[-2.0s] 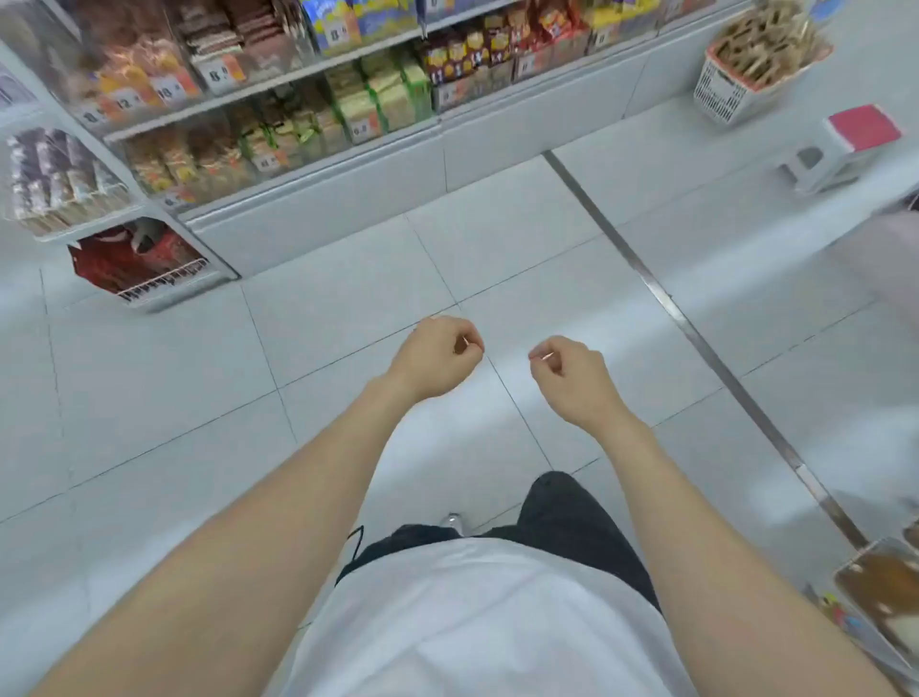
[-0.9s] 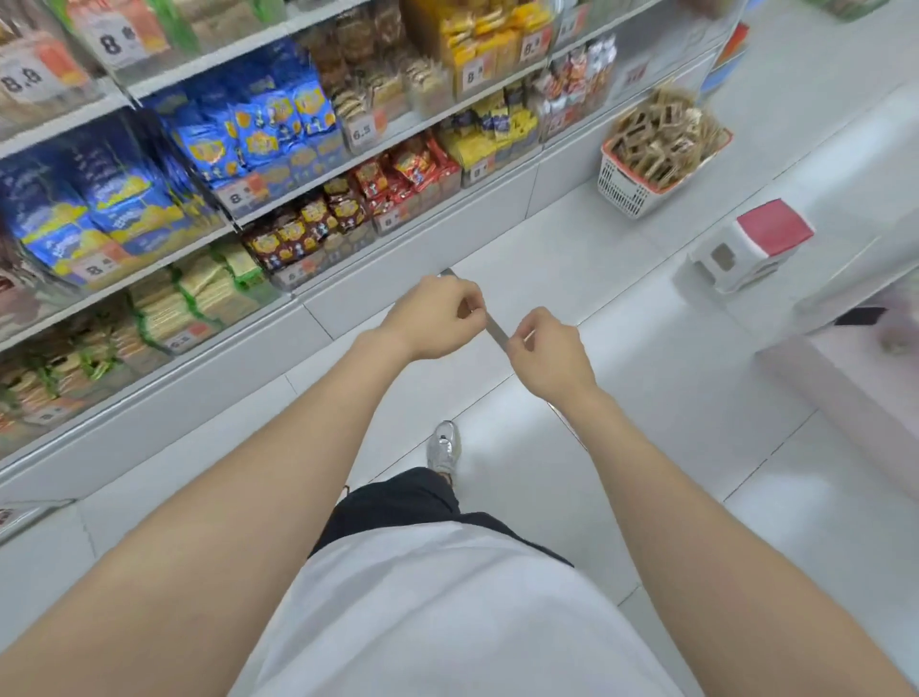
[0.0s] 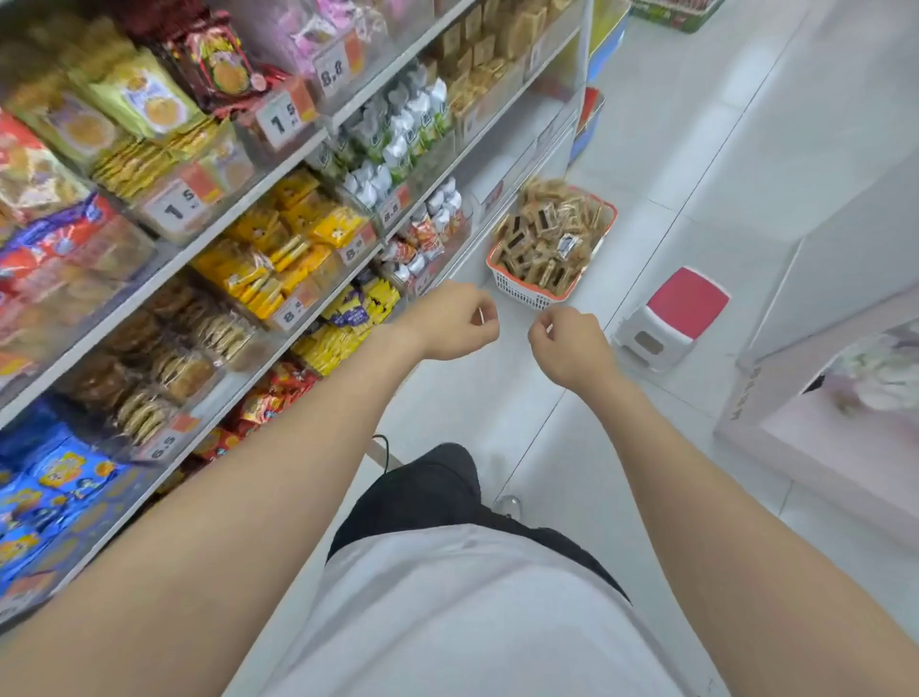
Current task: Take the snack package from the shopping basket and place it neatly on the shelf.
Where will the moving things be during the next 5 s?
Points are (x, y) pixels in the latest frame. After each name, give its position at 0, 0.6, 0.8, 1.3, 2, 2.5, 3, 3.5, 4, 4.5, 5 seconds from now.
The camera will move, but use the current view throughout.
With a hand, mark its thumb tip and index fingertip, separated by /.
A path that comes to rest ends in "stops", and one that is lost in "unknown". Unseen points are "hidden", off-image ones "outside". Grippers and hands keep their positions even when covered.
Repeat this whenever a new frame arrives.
clear rice cracker packet with orange label: hidden hidden hidden hidden hidden hidden (549, 217) (547, 212) (541, 192) (540, 192) (529, 180)
left hand: (494, 326)/(491, 336) (531, 101)/(527, 115) (532, 71)/(531, 82) (551, 3)/(549, 17) (522, 46)/(521, 60) (507, 180)/(511, 179) (516, 202)/(519, 203) (527, 202)/(527, 200) (532, 182)/(534, 189) (535, 197)/(531, 188) (518, 179)/(514, 170)
right hand: (541, 326)/(540, 339) (560, 114)/(560, 128) (559, 80)/(558, 90) (569, 28)/(574, 39) (551, 67)/(554, 77) (533, 181)/(530, 188) (559, 221)/(538, 220) (552, 211)/(539, 211) (536, 180)/(535, 184) (539, 180)/(533, 187) (529, 170)/(523, 169)

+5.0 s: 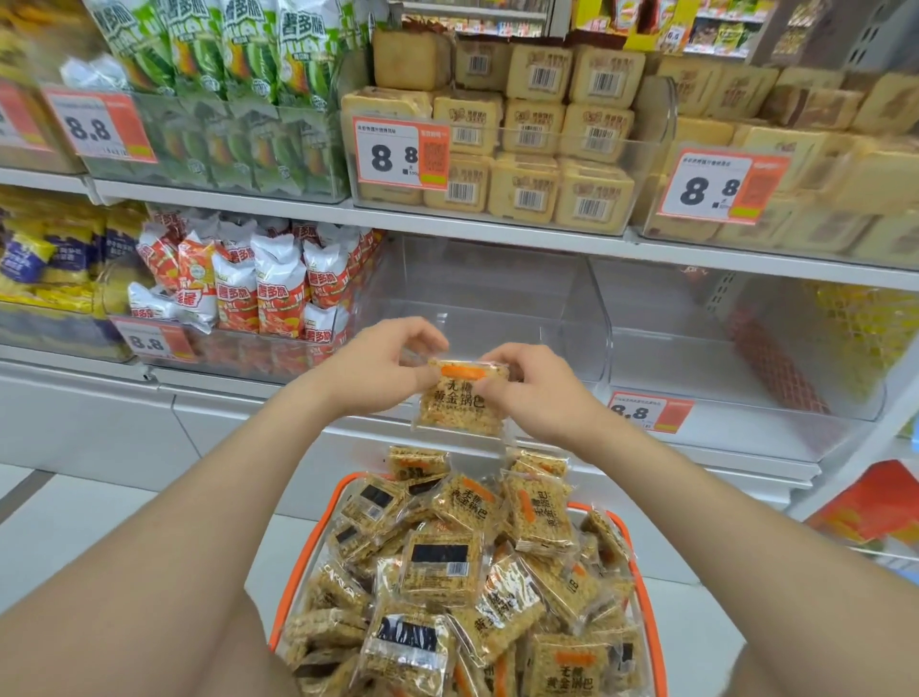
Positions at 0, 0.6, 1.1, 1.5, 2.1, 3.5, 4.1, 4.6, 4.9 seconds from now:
clear rice cracker packet with orange label: (462, 398) (429, 319) (428, 290) (428, 291) (430, 284) stops
clear rice cracker packet with orange label: (543, 512) (543, 512) (543, 512) (543, 512) (543, 512) (476, 424) (464, 380) (472, 310) (435, 313)
left hand: (439, 368)/(451, 347) (381, 358)/(408, 344) (413, 373)/(404, 377) (415, 370)/(398, 375) (424, 438)/(424, 441) (462, 374)/(484, 401) (440, 334)/(448, 360) (398, 326)/(411, 329) (415, 376)/(416, 367)
right hand: (476, 377)/(475, 368) (443, 315)/(438, 304) (450, 293)/(454, 267) (452, 307)/(443, 281) (471, 393)/(473, 397) (465, 382)/(490, 399) (512, 338)/(507, 373) (478, 300)/(496, 291) (436, 307)/(446, 292)

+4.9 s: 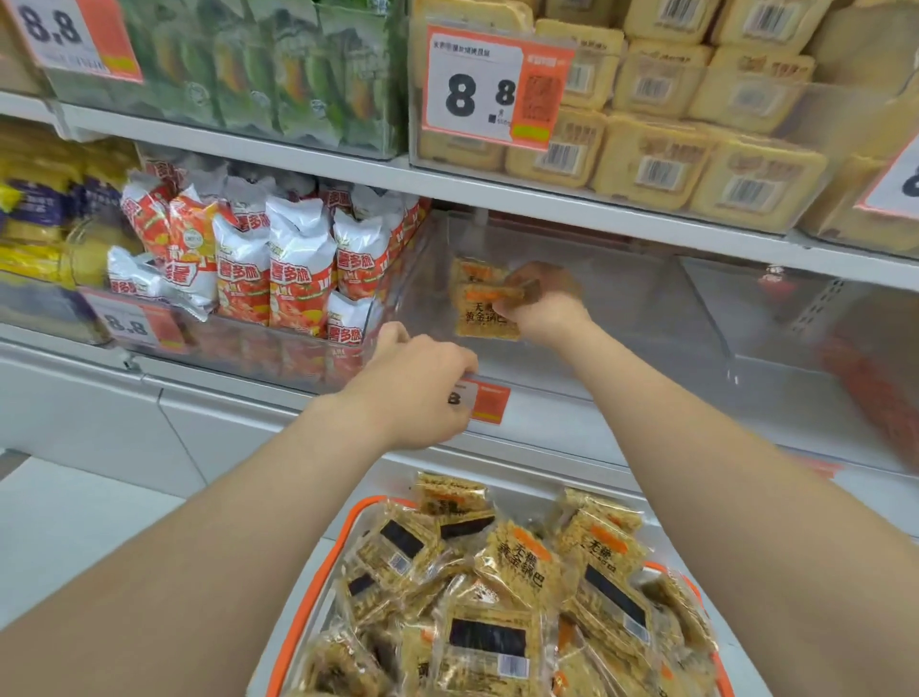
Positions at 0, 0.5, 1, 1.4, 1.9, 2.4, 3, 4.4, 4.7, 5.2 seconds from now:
clear rice cracker packet with orange label: (488, 312) (472, 292) (478, 284) stops
clear rice cracker packet with orange label: (518, 565) (518, 565) (518, 565) (518, 565) (503, 563) (491, 447) (507, 361) (480, 304) (474, 298) (474, 298)
left hand: (470, 397)/(470, 383) (455, 405)/(476, 385) (472, 399)/(493, 375) (494, 486)/(505, 488) (475, 497)/(492, 502) (507, 393)/(500, 433) (480, 299)/(484, 341) (482, 371)/(464, 366) (507, 432)/(490, 430) (548, 540)/(535, 537)
right hand: (491, 305)/(505, 286) (508, 284)/(494, 255) (511, 289)/(499, 289) (539, 504)/(557, 512) (508, 601)/(539, 573) (474, 506)/(502, 411) (551, 349)/(542, 335) (512, 309)/(505, 296) (564, 413)/(568, 434) (610, 660)/(594, 560)

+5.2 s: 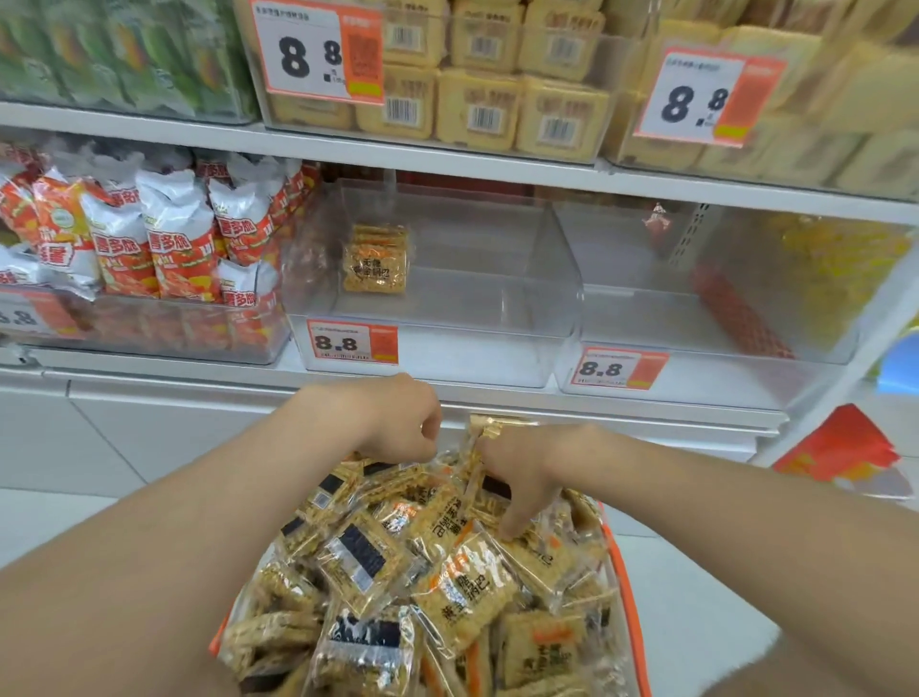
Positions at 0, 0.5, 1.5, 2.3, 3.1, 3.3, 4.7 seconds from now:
clear rice cracker packet with orange label: (495, 493) (454, 424) (393, 251) (363, 268) (369, 259) stops
clear rice cracker packet with orange label: (502, 461) (502, 461) (502, 461) (502, 461) (502, 461) (502, 461) (382, 297)
left hand: (437, 447)/(429, 448) (421, 449)/(419, 401) (345, 335)/(362, 307) (375, 337)/(352, 324) (372, 326)/(354, 312) (391, 360)/(371, 359) (368, 300)/(382, 281)
right hand: (500, 536)/(493, 467) (438, 402)/(457, 413) (409, 227)/(418, 239) (368, 268)/(390, 232) (397, 276)/(397, 288) (435, 372)/(440, 381) (436, 307)/(430, 278)

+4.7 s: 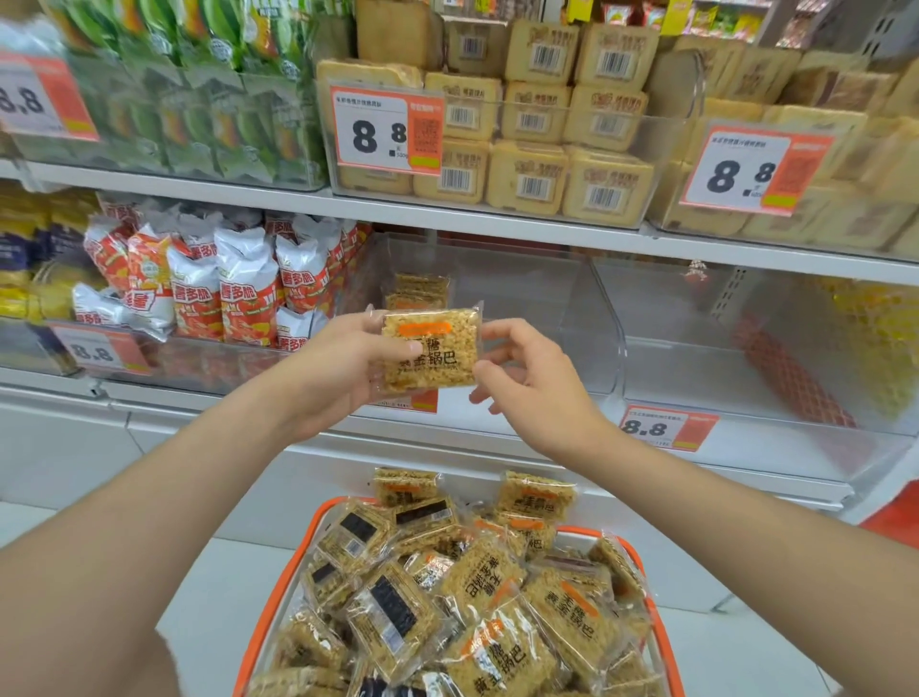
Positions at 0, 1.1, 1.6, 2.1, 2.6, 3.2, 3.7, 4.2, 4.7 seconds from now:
clear rice cracker packet with orange label: (428, 349) (419, 328) (408, 324) stops
clear rice cracker packet with orange label: (536, 496) (536, 496) (536, 496) (536, 496) (520, 495) (478, 479) (456, 389) (439, 312) (407, 342)
left hand: (417, 353)/(430, 335) (389, 361)/(394, 366) (391, 359)/(389, 371) (422, 385)/(418, 380) (461, 469)/(456, 470) (451, 469)/(449, 443) (441, 411)/(454, 386) (379, 365)/(379, 332) (355, 377)/(382, 359)
right hand: (482, 362)/(477, 333) (428, 339)/(441, 312) (436, 330)/(424, 328) (465, 369)/(461, 388) (548, 477)/(528, 476) (497, 475)/(497, 460) (508, 358)/(477, 355) (463, 311)/(467, 293) (409, 337)/(428, 327)

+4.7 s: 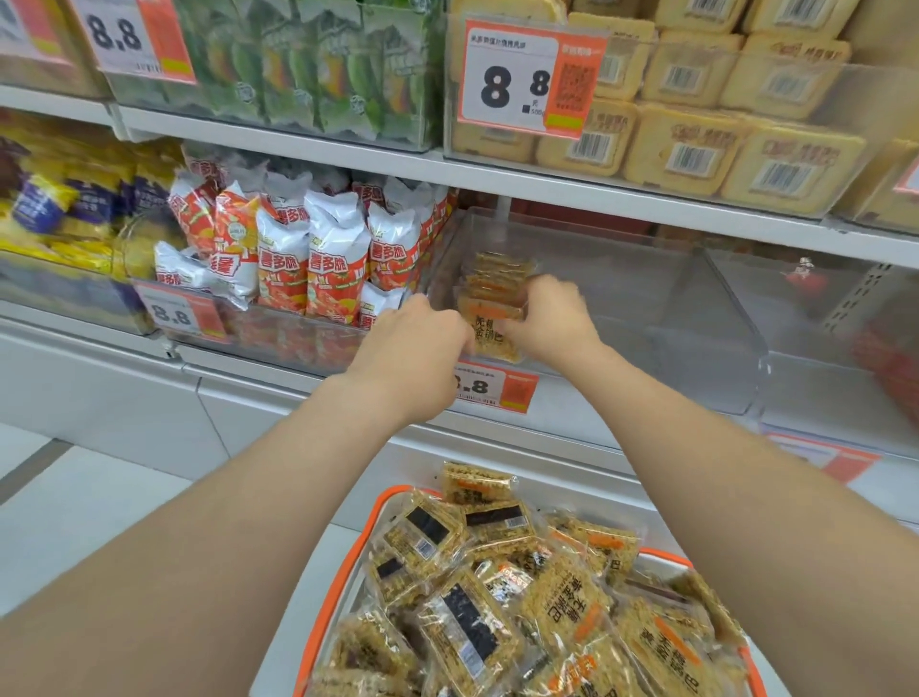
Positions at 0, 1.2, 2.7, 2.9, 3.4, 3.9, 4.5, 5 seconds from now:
clear rice cracker packet with orange label: (478, 483) (478, 483) (506, 507) (507, 514) (531, 433) (523, 339) (496, 334) (521, 371)
left hand: (445, 367)/(474, 349) (489, 504)/(476, 495) (497, 471)/(497, 475) (497, 462)/(499, 479) (505, 361)/(512, 376) (443, 346)/(463, 342) (480, 366)/(493, 358) (480, 356)/(487, 358)
right hand: (495, 324)/(515, 315) (547, 458)/(543, 464) (553, 488)/(555, 476) (555, 476)/(530, 462) (554, 385)/(567, 415) (546, 326)/(537, 306) (526, 332)/(514, 316) (548, 341)/(586, 392)

